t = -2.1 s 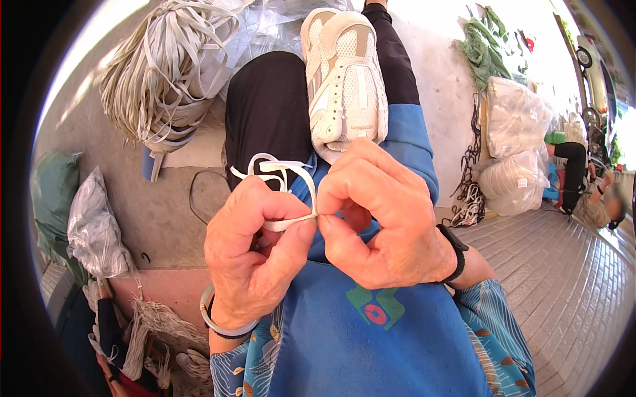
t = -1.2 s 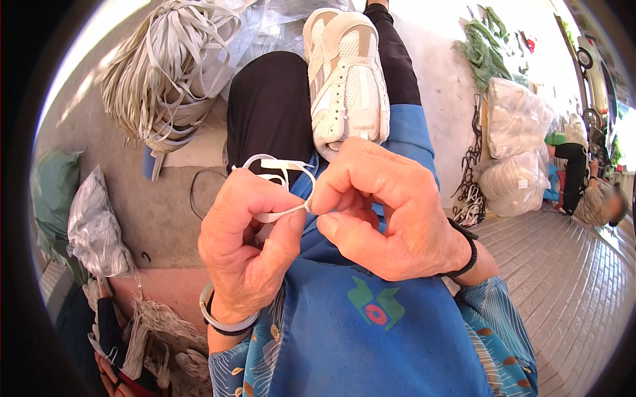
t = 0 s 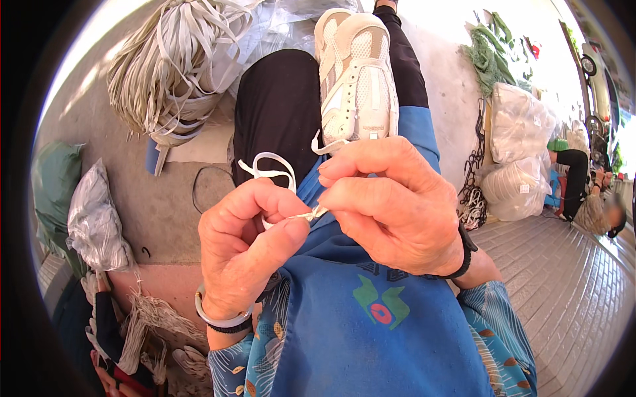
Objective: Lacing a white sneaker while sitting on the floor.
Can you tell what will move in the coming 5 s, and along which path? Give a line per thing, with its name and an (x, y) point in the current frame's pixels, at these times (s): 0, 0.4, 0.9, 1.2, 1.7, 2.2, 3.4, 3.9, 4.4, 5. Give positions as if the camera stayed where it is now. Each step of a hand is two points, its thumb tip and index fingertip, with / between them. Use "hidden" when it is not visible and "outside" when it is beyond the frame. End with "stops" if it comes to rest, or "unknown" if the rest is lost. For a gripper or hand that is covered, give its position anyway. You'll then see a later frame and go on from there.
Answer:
white flat shoelace: (310, 213) (312, 208) (314, 213) (316, 214) (312, 216) (309, 217) (312, 213) (307, 212) (298, 212) (289, 208)
left hand: (303, 224)/(300, 213) (303, 223)/(295, 210) (309, 219)/(305, 212) (312, 222)/(303, 214) (308, 220)/(297, 223) (312, 224)/(307, 197) (297, 214)/(297, 195) (302, 217)/(294, 210) (288, 217)/(282, 219) (273, 211)/(274, 219)
right hand: (339, 202)/(329, 198) (347, 203)/(337, 192) (342, 202)/(328, 192) (339, 213)/(325, 201) (348, 211)/(329, 207) (345, 206)/(340, 206) (343, 207)/(339, 207) (341, 209)/(334, 211) (333, 215)/(323, 212) (329, 225)/(318, 223)

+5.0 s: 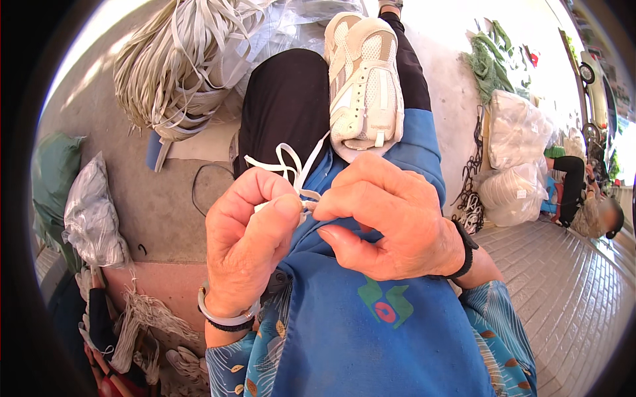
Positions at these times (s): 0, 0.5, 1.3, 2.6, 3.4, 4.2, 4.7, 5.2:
white flat shoelace: (303, 196) (300, 191) (302, 195) (305, 194) (308, 181) (308, 207) (309, 213) (305, 215)
left hand: (288, 197)/(288, 206) (302, 210)/(295, 213) (312, 214)/(300, 214) (300, 210)/(291, 203) (302, 220)/(304, 206) (306, 213)/(297, 203) (310, 215)/(297, 210) (310, 209)/(304, 204)
right hand: (341, 215)/(332, 210) (332, 203)/(332, 198) (343, 206)/(333, 202) (339, 212)/(343, 209) (334, 209)/(334, 211) (334, 213)/(339, 211) stops

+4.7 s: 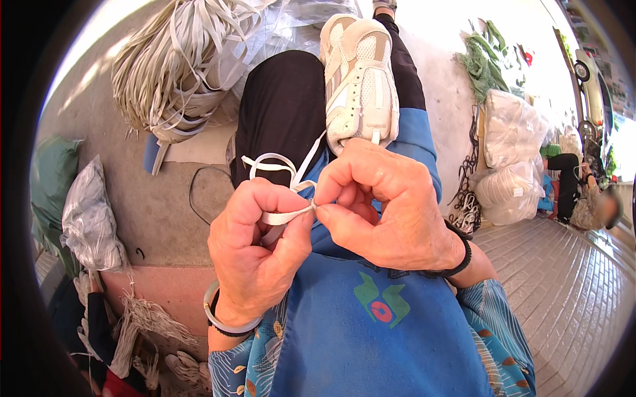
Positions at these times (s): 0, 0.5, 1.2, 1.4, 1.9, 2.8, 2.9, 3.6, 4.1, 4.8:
white flat shoelace: (306, 208) (302, 211) (304, 210) (309, 215) (301, 216) (306, 190) (305, 189) (305, 182) stops
left hand: (307, 211)/(294, 206) (307, 205)/(301, 199) (305, 221)/(296, 199) (302, 222)/(296, 202) (291, 219)/(296, 212) (297, 209)/(281, 192) (295, 215)/(277, 194) (300, 219)/(301, 216) (308, 218)/(305, 220) (306, 216)/(307, 221)
right hand: (328, 209)/(333, 203) (327, 211)/(332, 205) (325, 210)/(326, 210) (328, 216)/(327, 218) (331, 209)/(319, 204) (339, 198)/(334, 198) (338, 197)/(334, 196) (331, 203)/(327, 197) (341, 213)/(328, 203) (335, 214)/(335, 203)

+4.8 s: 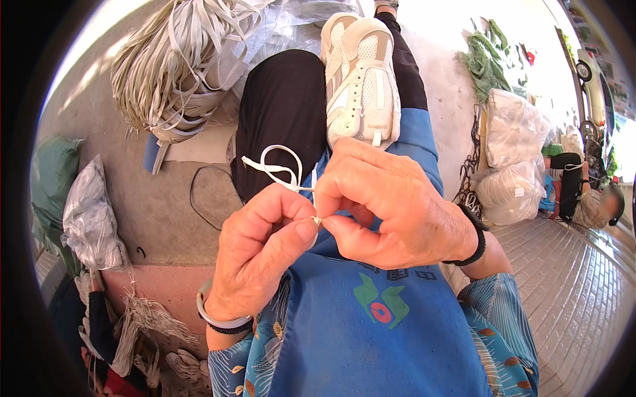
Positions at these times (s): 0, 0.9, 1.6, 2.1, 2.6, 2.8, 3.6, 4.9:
left hand: (307, 220)/(308, 225) (304, 226)/(305, 228) (309, 225)/(306, 230) (302, 219)/(303, 222) (302, 218)/(303, 220) (305, 219)/(302, 219) (288, 212)/(291, 213) (308, 221)/(301, 219)
right hand: (337, 218)/(336, 208) (333, 222)/(327, 218) (337, 217)/(332, 216) (337, 201)/(336, 194) (332, 213)/(325, 210) (332, 216)/(326, 210) (336, 205)/(326, 199) (332, 206)/(325, 208)

